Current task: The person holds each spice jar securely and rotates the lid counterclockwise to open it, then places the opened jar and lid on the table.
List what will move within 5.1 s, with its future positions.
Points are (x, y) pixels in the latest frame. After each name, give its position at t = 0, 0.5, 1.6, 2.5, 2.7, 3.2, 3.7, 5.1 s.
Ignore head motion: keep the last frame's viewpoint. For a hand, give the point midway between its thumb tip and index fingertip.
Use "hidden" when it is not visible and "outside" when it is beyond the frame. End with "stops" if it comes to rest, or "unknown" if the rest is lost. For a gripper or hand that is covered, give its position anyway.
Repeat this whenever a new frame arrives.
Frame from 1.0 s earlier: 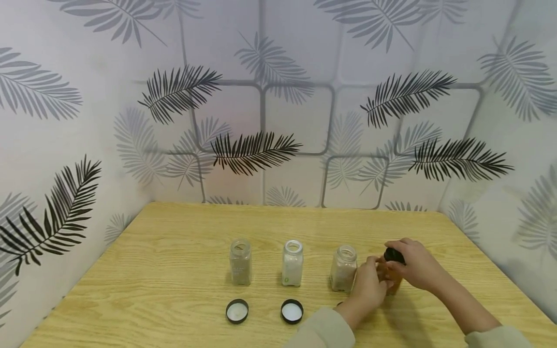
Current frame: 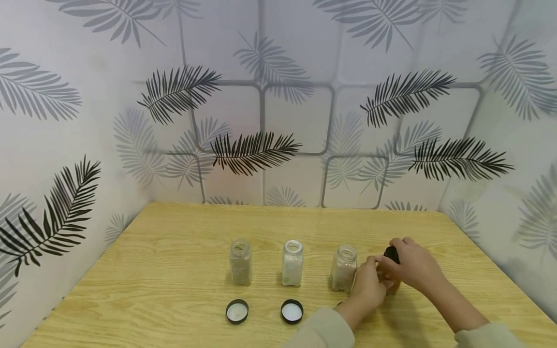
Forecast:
black jar lid: (394, 255) (394, 255) (399, 254) (416, 270) (415, 281) (405, 297) (398, 308) (392, 315)
right hand: (377, 247) (377, 248) (382, 249) (398, 266) (400, 276) (394, 289) (387, 298) (387, 306)

